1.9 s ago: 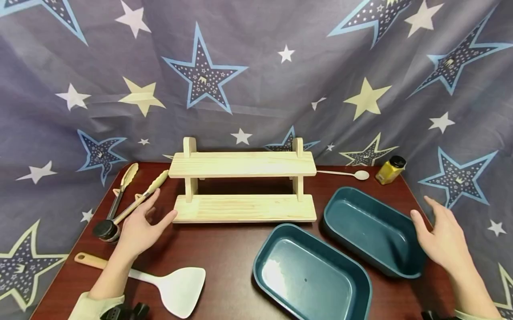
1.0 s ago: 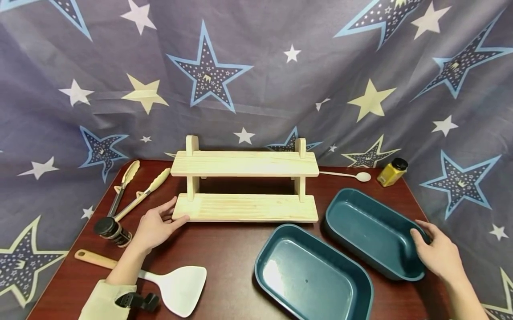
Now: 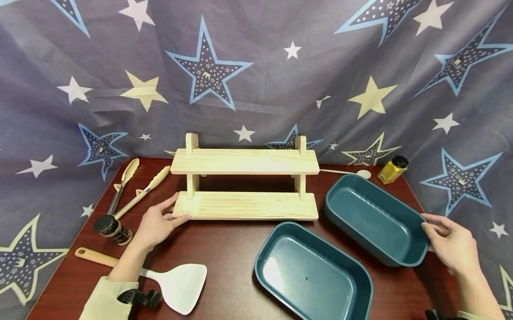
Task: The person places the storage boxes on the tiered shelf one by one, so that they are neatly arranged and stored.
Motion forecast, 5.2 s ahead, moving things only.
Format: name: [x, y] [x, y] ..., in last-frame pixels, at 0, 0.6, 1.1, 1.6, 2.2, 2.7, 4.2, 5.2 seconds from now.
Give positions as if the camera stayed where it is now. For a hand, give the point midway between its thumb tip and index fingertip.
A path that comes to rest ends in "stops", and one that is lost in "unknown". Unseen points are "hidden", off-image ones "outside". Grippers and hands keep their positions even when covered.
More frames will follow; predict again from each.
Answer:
teal plastic storage box: [377, 221] [379, 207] [380, 198] [374, 189] [342, 173] [304, 164] [256, 155] [246, 154]
right hand: [414, 219] [420, 202] [421, 191] [415, 180] [380, 158] [343, 147] [295, 139] [286, 139]

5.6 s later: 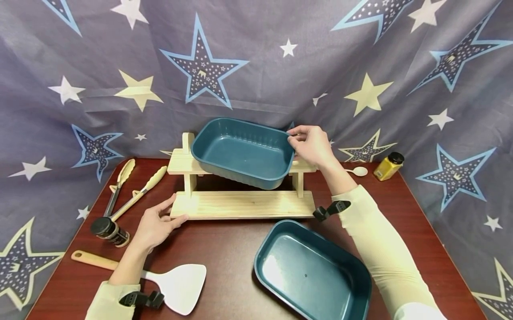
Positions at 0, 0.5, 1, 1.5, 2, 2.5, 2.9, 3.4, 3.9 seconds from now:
right hand: [282, 137] [282, 136] [282, 136] [287, 138] [288, 154] [281, 159] [283, 156] stops

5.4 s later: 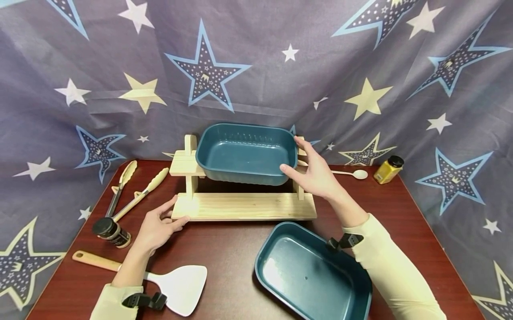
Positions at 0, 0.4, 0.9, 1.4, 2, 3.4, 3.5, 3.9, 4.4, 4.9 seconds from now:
right hand: [282, 152] [283, 151] [283, 149] [282, 152] [282, 151] [280, 153] [281, 152] [294, 153] [309, 166] [320, 186]

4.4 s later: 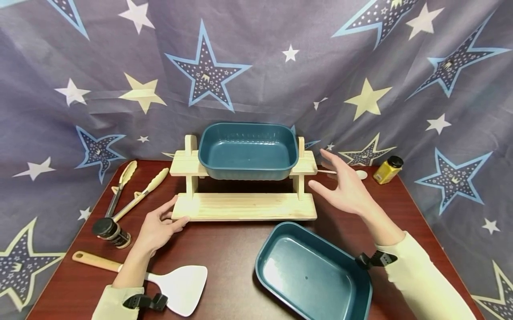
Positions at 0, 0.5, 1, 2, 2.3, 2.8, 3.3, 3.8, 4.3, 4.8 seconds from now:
teal plastic storage box: [313, 275] [313, 275] [313, 275] [313, 275] [313, 275] [313, 275] [313, 274] [314, 277] [317, 266] [314, 257]
right hand: [309, 166] [320, 186] [328, 215] [349, 248] [349, 254] [348, 262] [348, 260] [349, 260] [354, 249] [347, 236]

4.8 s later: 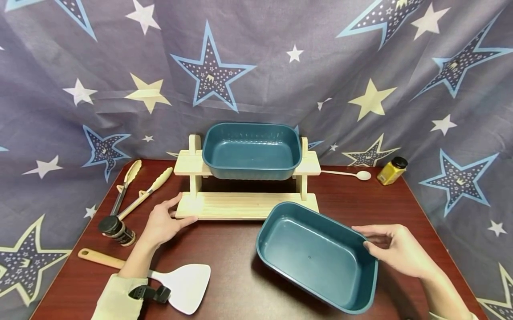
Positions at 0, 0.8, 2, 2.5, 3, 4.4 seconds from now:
teal plastic storage box: [317, 257] [297, 229] [276, 219] [264, 214] [256, 212] [251, 208]
right hand: [351, 237] [333, 214] [310, 201] [300, 196] [292, 194] [287, 191]

